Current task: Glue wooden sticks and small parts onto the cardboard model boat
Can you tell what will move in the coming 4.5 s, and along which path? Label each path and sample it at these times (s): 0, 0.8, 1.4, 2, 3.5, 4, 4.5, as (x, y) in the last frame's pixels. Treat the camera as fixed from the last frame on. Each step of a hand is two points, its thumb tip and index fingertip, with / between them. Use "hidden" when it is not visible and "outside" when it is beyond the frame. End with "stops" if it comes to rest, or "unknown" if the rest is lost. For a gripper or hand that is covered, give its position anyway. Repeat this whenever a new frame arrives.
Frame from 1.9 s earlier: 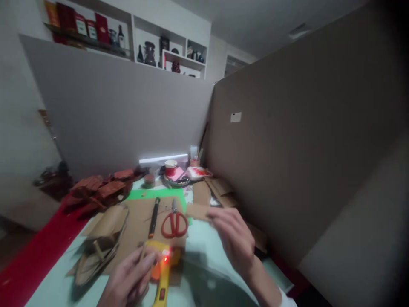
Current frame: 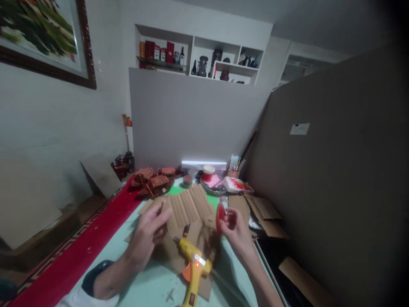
corrugated cardboard piece: (187, 207) (186, 172) (204, 188) (207, 192) (211, 193) (216, 197) (220, 203)
red-handled scissors: (220, 217) (214, 230) (209, 241) (209, 241) (213, 242) (211, 240) (216, 242)
short wooden stick: (161, 207) (163, 178) (178, 190) (184, 194) (188, 200) (190, 203) (194, 209)
left hand: (175, 207)/(174, 212) (178, 177)/(176, 180) (190, 189)/(188, 196) (197, 194)/(194, 199) (202, 203)/(197, 209) (203, 207)/(197, 215) (208, 213)/(198, 222)
right hand: (220, 217)/(222, 213) (207, 256)/(201, 223) (196, 261)/(196, 239) (197, 254)/(202, 244) (200, 238)/(201, 244) (198, 240)/(202, 247) (199, 236)/(210, 253)

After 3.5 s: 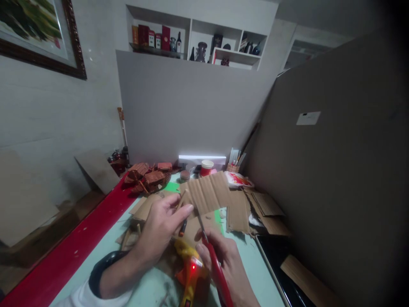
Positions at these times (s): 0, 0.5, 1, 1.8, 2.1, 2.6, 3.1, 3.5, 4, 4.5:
corrugated cardboard piece: (207, 194) (210, 197) (214, 204) (214, 213) (216, 217) (213, 215) (209, 208) (218, 220) (201, 213) (201, 213)
red-handled scissors: (209, 247) (207, 245) (212, 247) (209, 248) (209, 248) (207, 245) (207, 240) (210, 246) (246, 217) (221, 224)
small cardboard strip: hidden hidden hidden hidden hidden hidden hidden hidden (198, 227) (186, 244)
short wooden stick: (181, 200) (183, 203) (188, 210) (186, 210) (190, 211) (187, 208) (182, 206) (192, 212) (192, 212) (185, 227)
left hand: (196, 204)/(191, 211) (198, 208)/(192, 217) (204, 215)/(193, 226) (201, 212)/(198, 221) (205, 216)/(200, 224) (200, 212)/(196, 218) (196, 210)/(191, 220) (205, 219)/(202, 222) (207, 217)/(199, 227) (200, 232)/(194, 241)
right hand: (194, 243)/(196, 249) (192, 246)/(197, 252) (193, 241)/(207, 259) (193, 241)/(202, 264) (189, 243)/(202, 259) (184, 246)/(202, 256) (198, 240)/(205, 261) (188, 242)/(201, 264) (233, 206)/(232, 222) (209, 223)/(210, 230)

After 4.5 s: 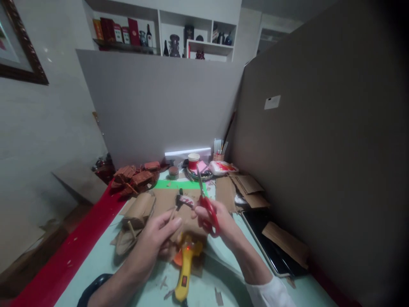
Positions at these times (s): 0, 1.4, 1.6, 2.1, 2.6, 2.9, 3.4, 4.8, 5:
red-handled scissors: (206, 206) (189, 227) (184, 233) (186, 231) (185, 229) (184, 231) (186, 232) (184, 238) (186, 238)
small cardboard strip: (175, 229) (157, 192) (168, 200) (171, 202) (173, 203) (174, 204) (171, 206) (169, 213) (167, 211)
short wooden stick: (173, 214) (133, 200) (145, 207) (148, 209) (149, 210) (149, 211) (151, 206) (149, 218) (151, 214)
left hand: (186, 215)/(183, 225) (149, 196)/(148, 200) (157, 202)/(158, 208) (161, 207)/(163, 208) unknown
right hand: (194, 207)/(197, 214) (176, 245)/(186, 241) (171, 246)/(181, 245) (172, 240)/(182, 244) (171, 239)/(182, 247) (170, 239)/(182, 247) (171, 235)/(184, 246) (168, 243)/(186, 253) (170, 242)/(185, 252)

